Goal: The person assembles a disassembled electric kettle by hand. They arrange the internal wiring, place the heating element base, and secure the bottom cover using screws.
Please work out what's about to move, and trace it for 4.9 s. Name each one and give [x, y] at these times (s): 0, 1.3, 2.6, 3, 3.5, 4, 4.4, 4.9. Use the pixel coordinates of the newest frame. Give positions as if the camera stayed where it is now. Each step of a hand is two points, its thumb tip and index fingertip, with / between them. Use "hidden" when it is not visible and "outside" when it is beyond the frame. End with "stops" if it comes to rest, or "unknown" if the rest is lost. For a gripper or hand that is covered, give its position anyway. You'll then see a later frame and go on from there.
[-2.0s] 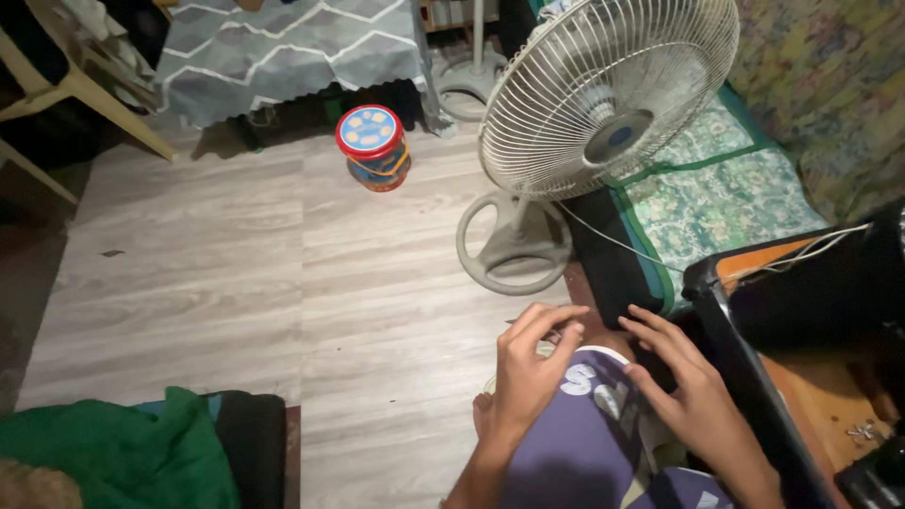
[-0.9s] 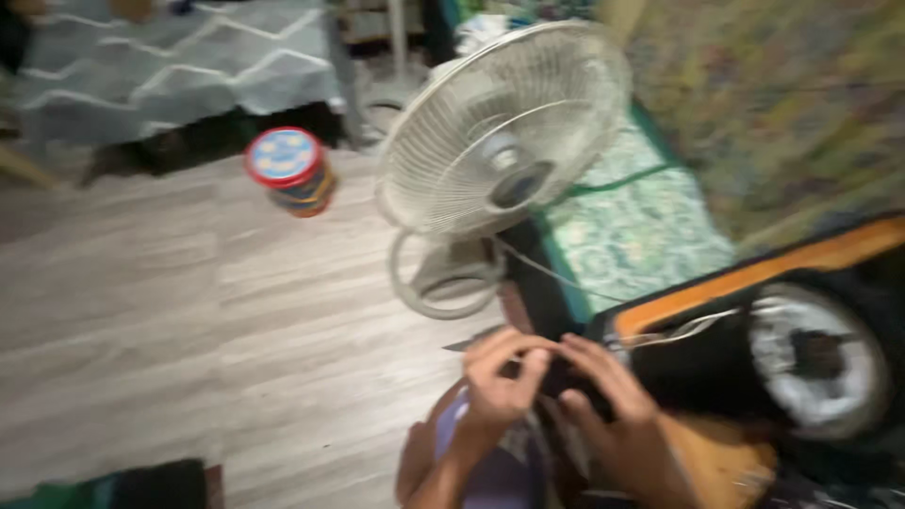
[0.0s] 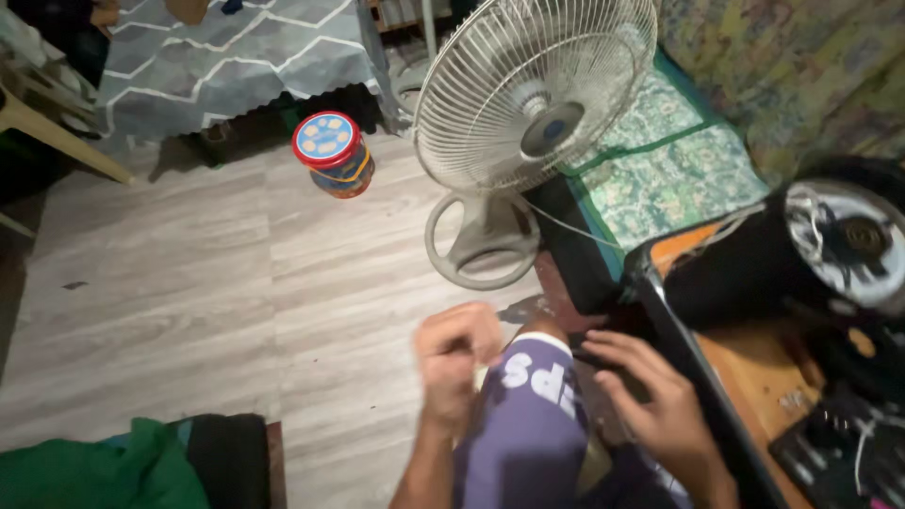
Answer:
black power cord with round connector: hidden [787, 406] [834, 382] [843, 239] [812, 221] [811, 218] [811, 223] [825, 226]
left hand: [478, 343]/[476, 358] [640, 405]/[640, 402] [618, 400]/[616, 399] [624, 405]/[624, 404] [623, 407]/[622, 406] [628, 380]/[632, 375] [727, 241]/[784, 226] [740, 213]/[799, 209]
right hand: [601, 376]/[591, 348] [859, 435]/[862, 415] outside outside outside outside outside outside

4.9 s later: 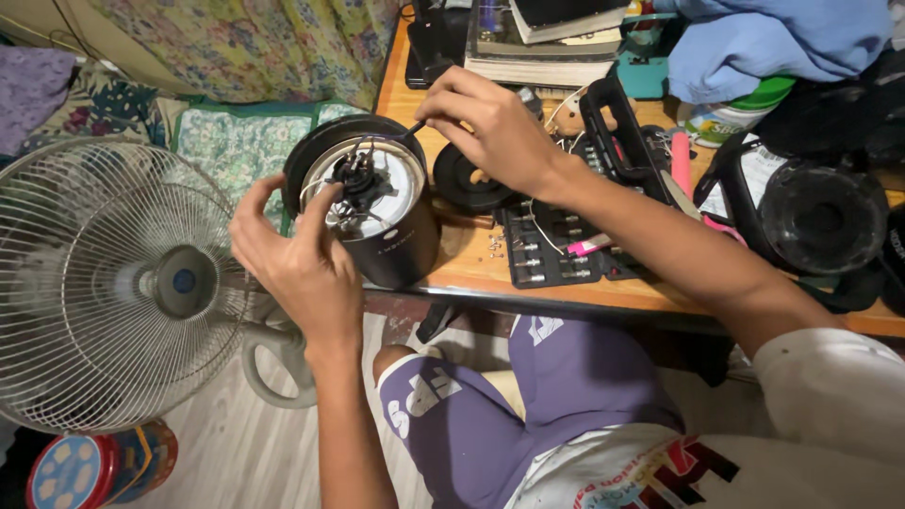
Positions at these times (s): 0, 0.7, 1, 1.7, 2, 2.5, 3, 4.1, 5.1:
black power cord with round connector: [356, 174] [355, 174] [354, 175] [352, 175] [354, 173] [453, 161] [527, 221] [494, 237] [494, 237]
left hand: [318, 223]/[331, 186] [314, 224]/[334, 194] [312, 222]/[336, 196] [310, 222]/[333, 198] [309, 242]/[323, 206] [384, 339]/[385, 315] [409, 367]/[410, 349] [341, 327]/[318, 308] [351, 316]/[342, 302]
right hand: [434, 125]/[426, 114] [433, 126]/[425, 116] [433, 127]/[425, 118] [432, 127]/[425, 119] [432, 119]/[424, 112] [508, 87]/[498, 80] [539, 165]/[532, 160] [516, 274]/[504, 269] [504, 320]/[490, 314]

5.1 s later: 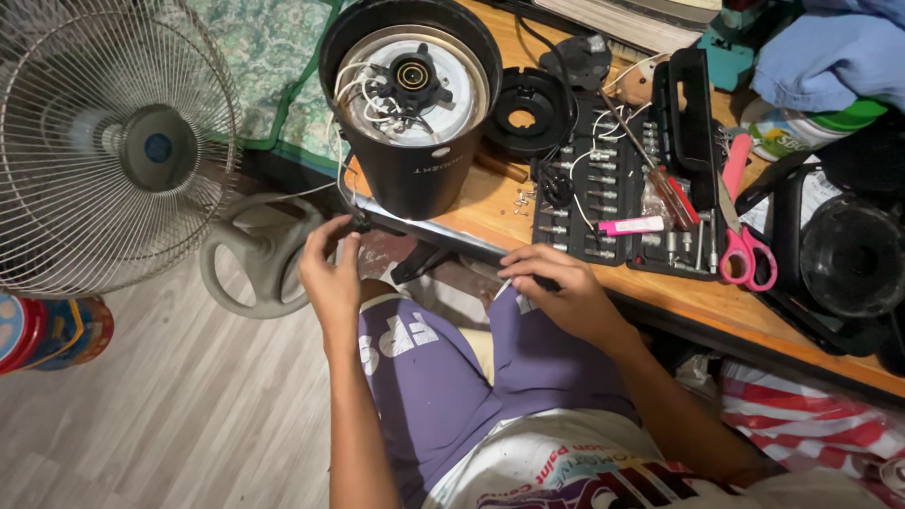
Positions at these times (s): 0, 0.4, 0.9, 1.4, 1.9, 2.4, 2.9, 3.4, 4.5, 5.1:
black electric kettle body: [409, 102] [409, 102] [409, 102] [409, 102] [409, 102] [409, 102] [409, 102] [409, 102] [473, 148] [477, 170]
small black switch on white wires: [359, 222] [372, 249] [362, 260] [340, 252] [319, 210] [355, 185] [366, 191] stops
left hand: [353, 235]/[347, 218] [360, 261]/[355, 248] [352, 270]/[345, 256] [332, 264]/[326, 248] [315, 222]/[306, 210] [350, 196]/[342, 181] [349, 209]/[327, 185] [402, 224]/[370, 190] [456, 236]/[392, 193] [463, 246]/[393, 198]
right hand: [517, 285]/[505, 274] [515, 290]/[503, 279] [517, 288]/[504, 279] [517, 288]/[507, 279] [518, 288]/[508, 280] [517, 287]/[506, 278] [518, 284]/[502, 254] [475, 219]/[524, 114] [468, 233]/[491, 181] [491, 246]/[494, 219]

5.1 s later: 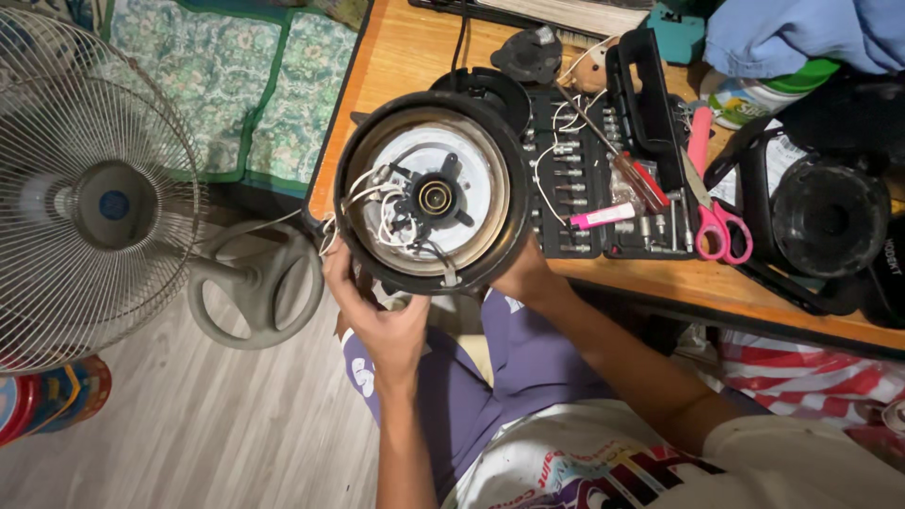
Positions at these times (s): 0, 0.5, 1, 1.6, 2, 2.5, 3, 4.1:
black electric kettle body: [433, 192] [425, 191] [425, 190] [416, 162] [372, 137] [376, 142] [376, 147] [401, 144]
left hand: [432, 271]/[350, 237] [423, 272]/[341, 235] [427, 271]/[341, 234] [413, 263]/[347, 223] [362, 256]/[332, 212] [374, 261]/[331, 219] [384, 264]/[373, 256] [409, 262]/[354, 238]
right hand: [465, 259]/[463, 232] [452, 253]/[454, 214] [450, 252]/[451, 215] [429, 248]/[461, 155] [414, 243]/[455, 117] [410, 245]/[452, 134] [411, 248]/[456, 135] [430, 252]/[475, 122]

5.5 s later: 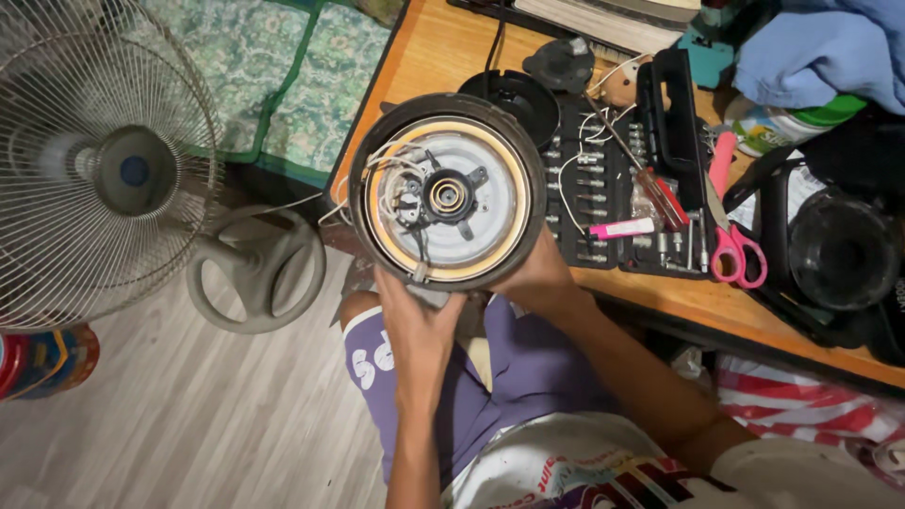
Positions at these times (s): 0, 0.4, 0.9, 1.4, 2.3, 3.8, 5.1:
black electric kettle body: [447, 192] [435, 216] [481, 227] [478, 232] [466, 234] [478, 233] [484, 250]
left hand: [461, 285]/[389, 248] [481, 317]/[307, 239] [533, 333]/[360, 238] [527, 326]/[365, 236] [511, 337]/[361, 249] [451, 323]/[381, 229] [449, 334]/[385, 241]
right hand: [465, 272]/[477, 216] [460, 278]/[472, 222] [490, 303]/[498, 246] [510, 289]/[521, 233] [566, 169]/[486, 133] [586, 192]/[514, 137] [595, 221]/[526, 154]

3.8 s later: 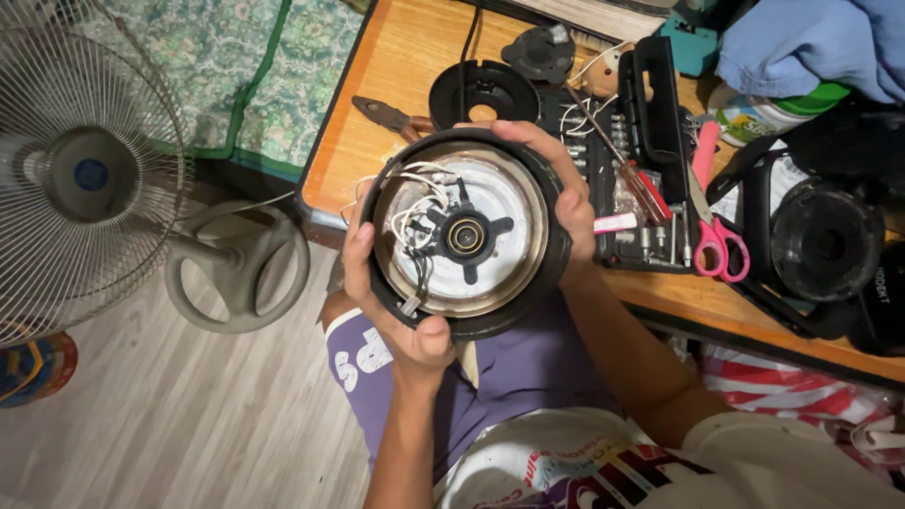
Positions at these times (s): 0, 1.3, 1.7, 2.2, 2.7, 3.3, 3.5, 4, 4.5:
black electric kettle body: [464, 232] [471, 250] [469, 249] [467, 251] [469, 253] [470, 255] [470, 255] [471, 258] [459, 266]
right hand: [575, 189]/[500, 131] [584, 219]/[512, 149] [582, 218]/[512, 147] [581, 219]/[508, 151] [583, 222]/[511, 151] [582, 225]/[513, 156] [581, 227]/[512, 154] [582, 229]/[510, 159] [572, 253]/[502, 183]

